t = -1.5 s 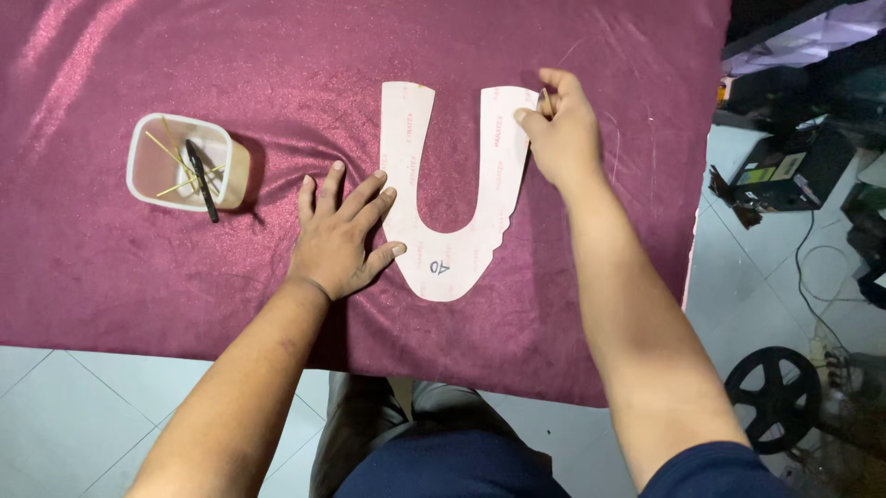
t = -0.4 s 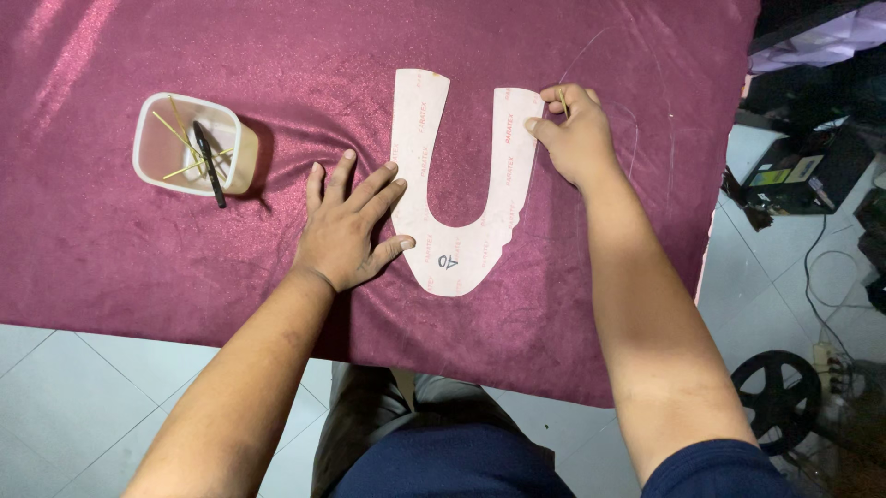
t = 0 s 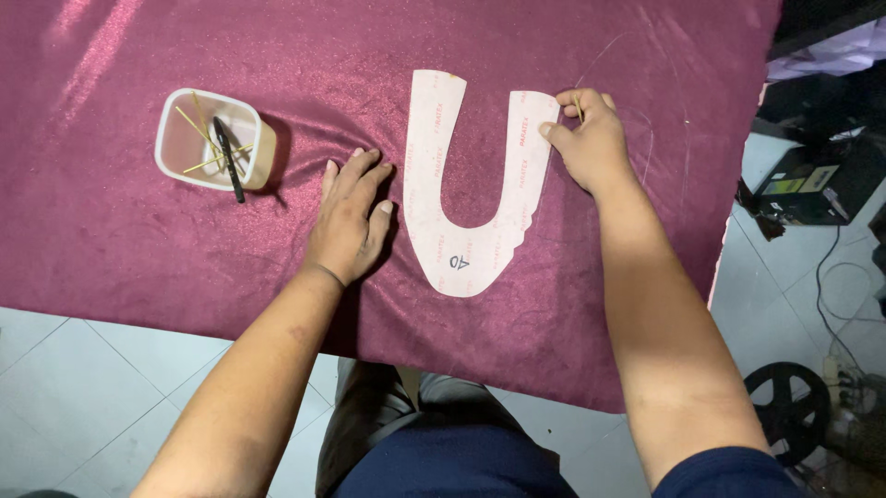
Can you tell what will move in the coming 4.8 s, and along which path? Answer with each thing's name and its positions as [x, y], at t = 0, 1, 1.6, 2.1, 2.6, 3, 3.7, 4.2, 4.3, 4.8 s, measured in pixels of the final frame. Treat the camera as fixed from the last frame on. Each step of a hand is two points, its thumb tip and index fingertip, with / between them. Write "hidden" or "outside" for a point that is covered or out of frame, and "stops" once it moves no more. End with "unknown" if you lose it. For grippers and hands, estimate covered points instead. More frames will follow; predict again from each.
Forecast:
U-shaped pale pink shoe pattern with black 40: [464, 245] [474, 245] [477, 245] [475, 245] [493, 258] stops
thin gold pen refill: [579, 107] [593, 110] [600, 110] [553, 151] [408, 237] [408, 211] [386, 180] [396, 99] [396, 101] [405, 28]
left hand: [389, 205]/[391, 164] [448, 266]/[429, 198] [450, 269]/[437, 204] [440, 275]/[445, 245] [453, 284]/[438, 264] [455, 290]/[443, 261] [446, 271]/[422, 237] [415, 246]/[412, 204] [410, 235]/[411, 204] [400, 202]/[398, 138]
right hand: [544, 128]/[559, 102] [557, 126]/[568, 105] [573, 120]/[573, 103] [554, 137]/[536, 144] [401, 231]/[407, 229] [398, 219]/[406, 217] [371, 180]/[380, 183] [386, 101]/[393, 102] [389, 96]/[395, 96] [391, 24]/[400, 29]

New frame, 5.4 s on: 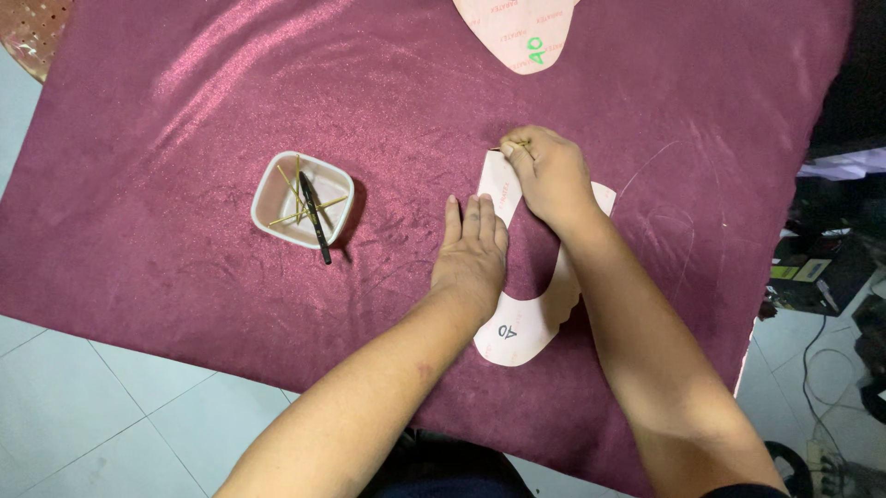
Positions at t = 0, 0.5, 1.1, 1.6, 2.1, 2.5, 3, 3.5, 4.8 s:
thin gold pen refill: [515, 144] [555, 161] [555, 191] [554, 197] [538, 300] [564, 324] [595, 318] [619, 263] [662, 191]
left hand: [478, 273]/[494, 212] [481, 277]/[502, 213] [486, 324]/[508, 216] [490, 333]/[509, 218] [501, 321]/[515, 223] [507, 331]/[521, 229] [506, 330]/[525, 233] [524, 276]/[528, 228] [545, 327]/[604, 245]
right hand: [510, 144]/[510, 141] [550, 158]/[548, 157] [548, 195]/[548, 193] [553, 196]/[551, 193] [539, 310]/[530, 302] [562, 326]/[558, 323] [590, 319]/[588, 315] [617, 261]/[614, 256] [662, 189]/[655, 187]

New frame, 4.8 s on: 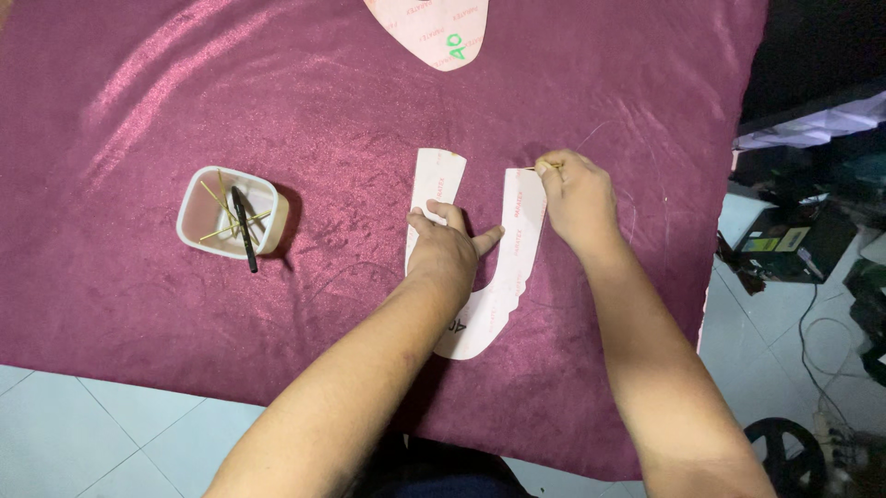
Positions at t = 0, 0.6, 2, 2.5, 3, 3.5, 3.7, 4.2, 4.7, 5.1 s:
thin gold pen refill: [545, 166] [535, 168] [572, 201] [550, 283] [547, 308] [535, 327] [530, 334] [510, 367] [487, 390] [479, 388]
left hand: [447, 306]/[499, 223] [445, 305]/[501, 221] [451, 302]/[510, 224] [450, 301]/[511, 229] [452, 295]/[510, 231] [444, 290]/[506, 234] [440, 286]/[493, 226] [429, 317]/[438, 242] [427, 325]/[437, 241] [424, 325]/[432, 243]
right hand: [543, 164]/[541, 163] [537, 168]/[534, 163] [572, 200]/[568, 197] [546, 286]/[545, 281] [544, 309]/[543, 304] [529, 331]/[531, 324] [525, 337]/[524, 330] [505, 373]/[506, 365] [482, 394]/[483, 388] [474, 395]/[474, 386]

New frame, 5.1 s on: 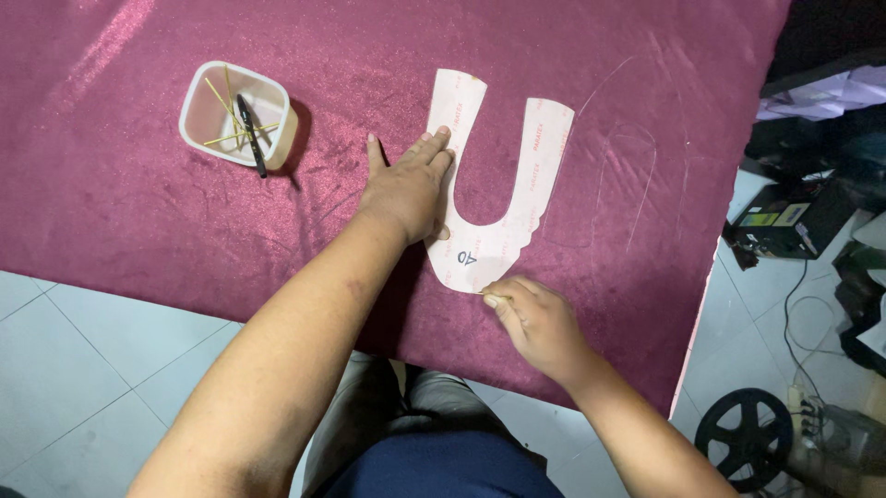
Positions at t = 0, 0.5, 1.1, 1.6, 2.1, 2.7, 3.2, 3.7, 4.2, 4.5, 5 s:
U-shaped pale pink shoe pattern with black 40: [472, 242] [472, 242] [472, 242] [472, 242] [472, 242] [472, 242] [476, 243] [466, 242] outside [527, 41] [477, 46]
thin gold pen refill: [493, 295] [467, 293] [431, 246] [437, 263] [419, 229] [444, 161] [536, 154] [530, 167] [529, 155] [529, 148] [528, 137]
white plastic tub with pen and refills: [237, 116] [237, 116] [237, 116] [237, 116] [237, 116] [237, 116] [237, 116] [219, 105] [195, 86] stops
left hand: [438, 235]/[449, 152] [430, 235]/[443, 155] [411, 196]/[441, 157] [405, 171]/[441, 153] [401, 178]/[436, 157] [436, 233]/[428, 190] [392, 229]/[380, 200] [213, 146]/[100, 88] [204, 184]/[148, 146] [293, 163]/[283, 130] [368, 176]/[345, 107]
right hand: [488, 301]/[488, 293] [459, 297]/[461, 291] [427, 248]/[424, 242] [432, 265]/[428, 264] [417, 232]/[419, 229] [442, 159]/[440, 156] [526, 145]/[530, 123] [487, 173]/[537, 165] [649, 89]/[628, 92] [562, 104]/[535, 106] [502, 142]/[516, 124]

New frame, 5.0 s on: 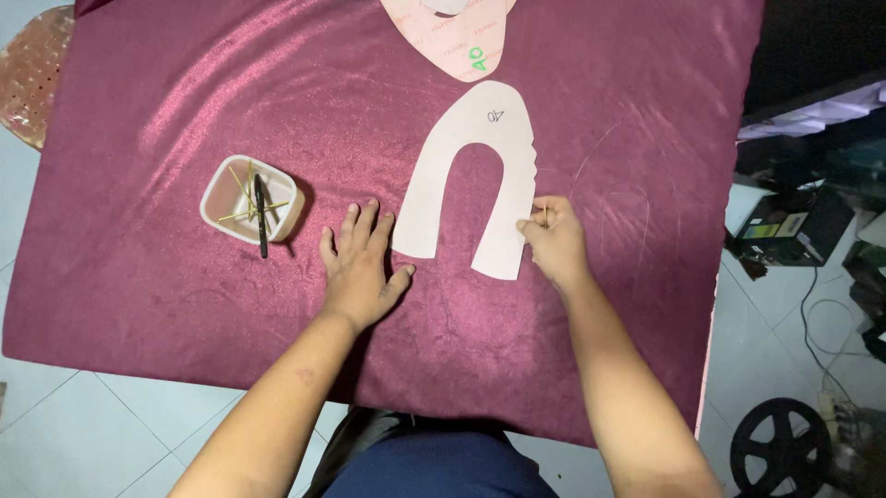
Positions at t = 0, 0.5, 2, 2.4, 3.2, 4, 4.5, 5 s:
U-shaped pale pink shoe pattern with black 40: [486, 127] [479, 127] [474, 136] stops
left hand: [409, 271]/[385, 214] [402, 262]/[395, 224] [399, 264]/[396, 228] [383, 257]/[394, 227] [389, 259]/[392, 228] stops

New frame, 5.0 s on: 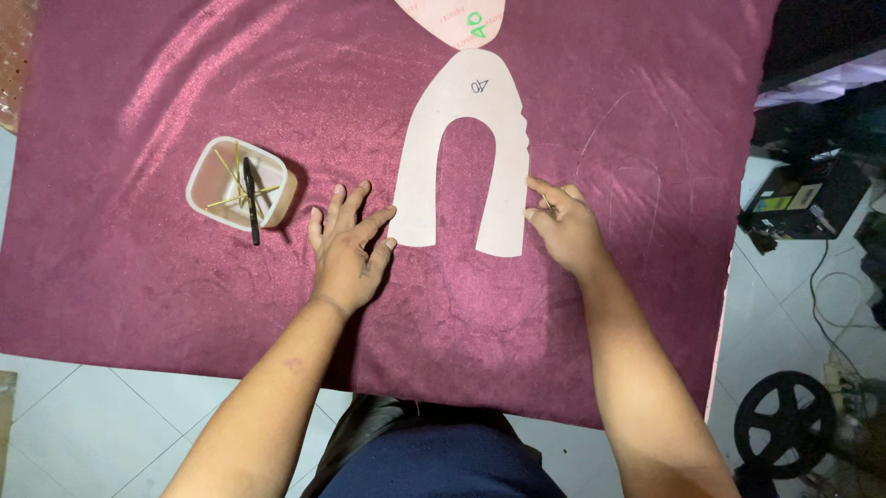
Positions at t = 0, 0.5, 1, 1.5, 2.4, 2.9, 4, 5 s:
thin gold pen refill: [547, 203] [548, 201] [547, 203] [546, 204] [547, 202] [553, 200] outside [385, 196]
pink shoe pattern with green 40: [454, 17] [454, 17] [454, 17] [454, 17] [454, 17] [454, 17] outside outside
left hand: [392, 244]/[393, 212] [388, 242]/[392, 212] [385, 242]/[389, 212] [385, 240]/[389, 210] [440, 230]/[433, 194] [491, 227]/[456, 162] [458, 211]/[448, 162] [461, 242]/[462, 217]
right hand: [529, 213]/[528, 179] [519, 221]/[529, 179] [517, 222]/[527, 180] [516, 223]/[527, 181] [518, 221]/[530, 179] [540, 207]/[536, 176] outside [374, 203]/[376, 206]

